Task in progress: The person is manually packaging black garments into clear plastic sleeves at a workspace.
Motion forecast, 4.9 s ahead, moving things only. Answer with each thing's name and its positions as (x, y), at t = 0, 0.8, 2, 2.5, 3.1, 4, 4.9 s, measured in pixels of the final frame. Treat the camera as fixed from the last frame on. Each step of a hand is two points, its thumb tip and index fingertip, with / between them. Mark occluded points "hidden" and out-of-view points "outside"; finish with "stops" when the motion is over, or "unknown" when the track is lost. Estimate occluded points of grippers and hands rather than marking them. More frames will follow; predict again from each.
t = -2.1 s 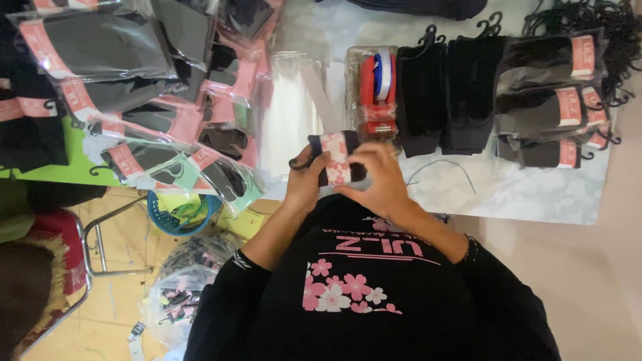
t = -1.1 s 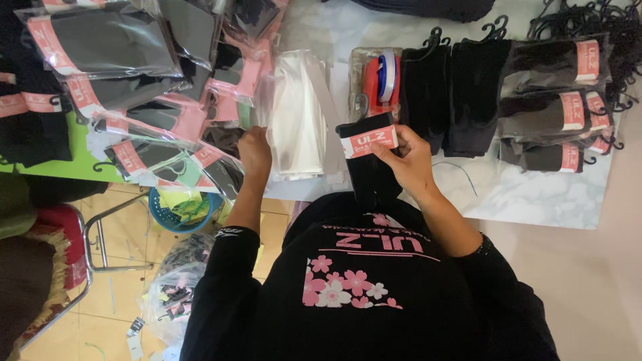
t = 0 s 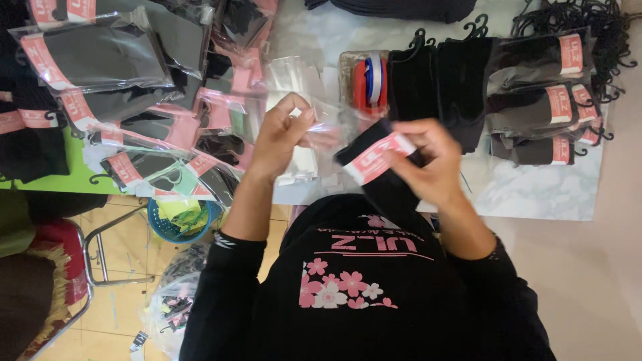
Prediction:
black socks with hook and pink label: (381, 170) (368, 159) (363, 121) (363, 115) (333, 167) (337, 157) (353, 168)
clear plastic sleeve: (316, 122) (352, 106) (360, 131) (358, 120) (333, 173) (336, 160) (353, 164)
left hand: (308, 110)/(311, 113) (365, 152)/(360, 117) (369, 139)/(352, 74) (350, 158)/(396, 142) (322, 115)/(324, 108) (313, 89)/(315, 88) (324, 123)/(345, 113)
right hand: (385, 154)/(399, 125) (373, 147)/(393, 109) (375, 132)/(366, 145) (386, 99)/(378, 114) (346, 237)/(342, 228) (359, 169)/(367, 167) (367, 122)/(368, 113)

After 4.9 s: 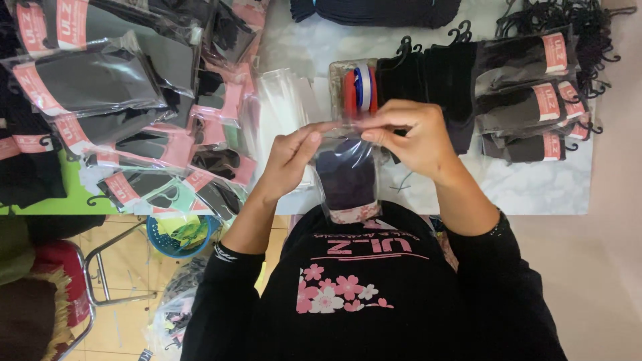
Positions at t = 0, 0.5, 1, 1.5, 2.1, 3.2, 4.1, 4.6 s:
black socks with hook and pink label: (347, 178) (344, 179) (352, 179) (432, 126) (531, 56) stops
clear plastic sleeve: (347, 174) (344, 173) (353, 169) (427, 124) (528, 56) stops
black socks with hook: (401, 80) (401, 80) (401, 80) (401, 80) (405, 104) (386, 141) (352, 170) (344, 172)
pink floral paper label: hidden hidden hidden hidden (319, 124) (355, 137) (356, 164) (340, 170)
left hand: (316, 136)/(336, 125) (314, 136)/(326, 136) (338, 152)/(340, 136) (338, 136)/(337, 105) (316, 127)/(313, 127) (358, 138)/(343, 127) (346, 164)/(345, 172) (334, 170)/(330, 175)
right hand: (358, 133)/(358, 124) (372, 132)/(374, 129) (369, 160)/(370, 155) (428, 130)/(456, 120) (406, 82)/(417, 53) (364, 189)/(354, 192) (363, 162)/(357, 163) (365, 134)/(371, 124)

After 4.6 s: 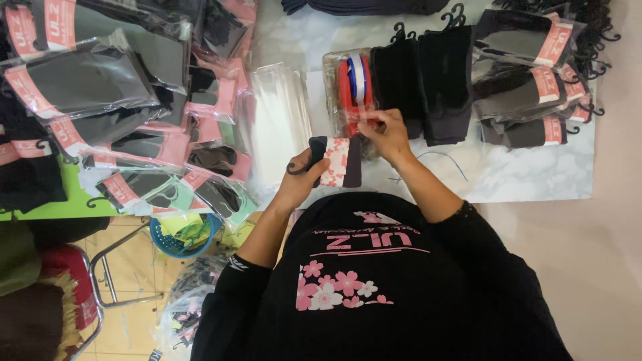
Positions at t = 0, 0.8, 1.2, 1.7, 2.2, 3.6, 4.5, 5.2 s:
black socks with hook: (335, 161) (328, 147) (350, 138) (344, 156) (375, 153) (383, 162) (373, 98) (331, 182)
pink floral paper label: (335, 161) (327, 148) (349, 133) (342, 146) (377, 147) hidden hidden (334, 167)
clear plastic sleeve: hidden hidden hidden (251, 126) (269, 122) hidden (350, 118) (330, 181)
left hand: (329, 163)/(325, 168) (320, 154)/(318, 164) (285, 141)/(273, 126) (247, 141)/(236, 145) (249, 107)/(256, 110) (323, 171)/(333, 139) (361, 209)/(386, 179) (342, 129)/(336, 118)
right hand: (359, 125)/(365, 115) (329, 167)/(347, 159) (356, 134)/(364, 128) (346, 146)/(352, 137) (389, 143)/(402, 103) (434, 124)/(391, 149) (391, 84)/(390, 97) (342, 130)/(344, 116)

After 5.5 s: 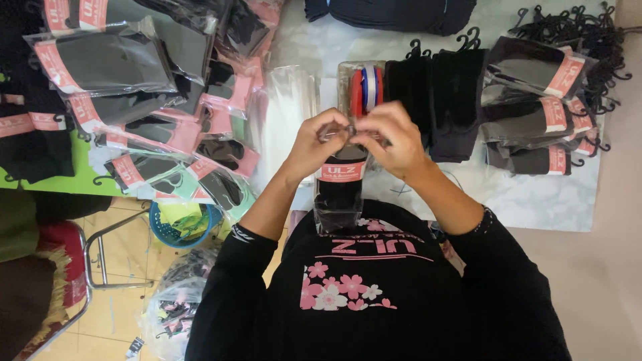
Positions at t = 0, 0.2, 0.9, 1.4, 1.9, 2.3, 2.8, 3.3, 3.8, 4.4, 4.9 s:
black socks with hook: (340, 183) (334, 162) (359, 166) (345, 152) (342, 152) (346, 166) (190, 35) (117, 69) stops
pink floral paper label: (342, 171) (328, 145) (368, 201) (364, 186) (349, 182) (267, 122) (133, 25) (77, 92) stops
clear plastic sleeve: (340, 183) (336, 166) (359, 164) (345, 152) (342, 152) (347, 161) (193, 35) (119, 69) stops
black socks with hook: (407, 85) (407, 85) (407, 85) (407, 85) (407, 85) (407, 85) (407, 85) (407, 85) (403, 98) (415, 93) (433, 102)
pink floral paper label: hidden hidden hidden hidden hidden hidden hidden hidden (327, 126) (327, 117) (362, 139)
left hand: (351, 135)/(352, 125) (308, 99)/(312, 98) (338, 138)/(351, 117) (300, 125)/(312, 131) (317, 139)/(327, 139) (328, 161)/(344, 158) (237, 85)/(242, 50) (188, 30)/(206, 17) (336, 140)/(316, 129) (319, 126)/(316, 132) (367, 139)/(371, 125)
right hand: (351, 134)/(354, 123) (360, 198)/(367, 184) (373, 129)/(369, 120) (379, 118)/(383, 112) (362, 163)/(362, 165) (345, 148)/(369, 122) (405, 81)/(406, 73) (399, 83)/(410, 68) (404, 82)/(412, 72) (415, 104)/(423, 93) (395, 154)/(413, 152)

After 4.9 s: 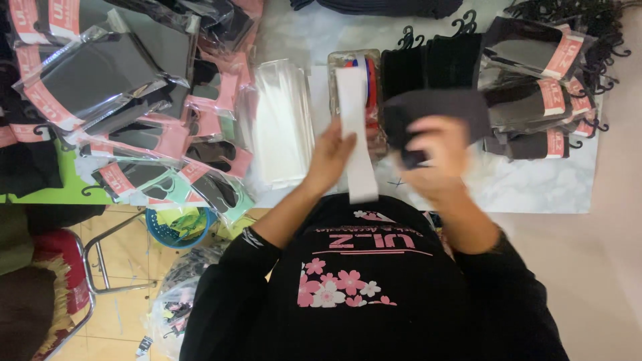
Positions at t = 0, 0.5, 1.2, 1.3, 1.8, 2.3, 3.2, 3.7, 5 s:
black socks with hook: (433, 120) (357, 142) (374, 175) (364, 170) (343, 171) (327, 175) (313, 165) (345, 163) (360, 160)
pink floral paper label: (356, 135) (342, 167) (364, 159) (359, 160) (339, 168) (327, 172) (319, 156) (357, 128) (377, 133)
clear plastic sleeve: hidden hidden hidden hidden hidden hidden hidden (272, 124) (295, 138)
left hand: (361, 135)/(365, 121) (340, 139)/(339, 130) (357, 170)/(361, 164) (352, 168)/(355, 168) (335, 170)/(336, 163) (321, 178)/(319, 172) (314, 163)/(313, 156) (278, 147)/(256, 135) (285, 127)/(290, 127)
right hand: (391, 152)/(410, 149) (349, 203)/(337, 202) (379, 115)/(383, 118) (377, 121)/(380, 122) (348, 167)/(344, 168) (370, 136)/(369, 137) (319, 168)/(336, 156) (355, 135)/(365, 125) (386, 130)/(389, 117)

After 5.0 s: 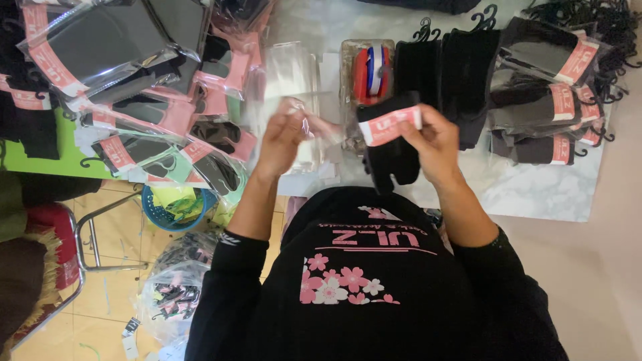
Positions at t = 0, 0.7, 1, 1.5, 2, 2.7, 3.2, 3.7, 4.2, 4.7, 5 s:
black socks with hook: (390, 140) (359, 159) (370, 147) (380, 156) (344, 92) (402, 114) (349, 164) (336, 186) (337, 180) (288, 113) (289, 127)
pink floral paper label: (390, 125) (360, 148) (372, 139) hidden hidden hidden (355, 128) (347, 161) (344, 150) (255, 81) (260, 88)
clear plastic sleeve: (306, 125) (347, 104) (357, 99) (353, 126) (348, 155) (374, 140) (347, 167) (333, 191) (334, 185) (295, 122) (298, 139)
left hand: (297, 113)/(302, 114) (351, 114)/(334, 74) (367, 160)/(373, 140) (334, 152)/(347, 131) (357, 139)/(349, 90) (350, 160)/(401, 171) (335, 117)/(336, 120) (352, 105)/(354, 76) (362, 102)/(359, 103) (235, 69)/(233, 71) (240, 64)/(239, 69)
right hand: (400, 123)/(403, 110) (363, 145)/(388, 103) (374, 135)/(382, 113) (451, 119)/(427, 138) (366, 143)/(366, 153) (391, 126)/(401, 131) (336, 221)/(338, 221) (366, 124)/(356, 101) (360, 111)/(386, 73) (352, 165)/(340, 133) (351, 166)/(336, 158)

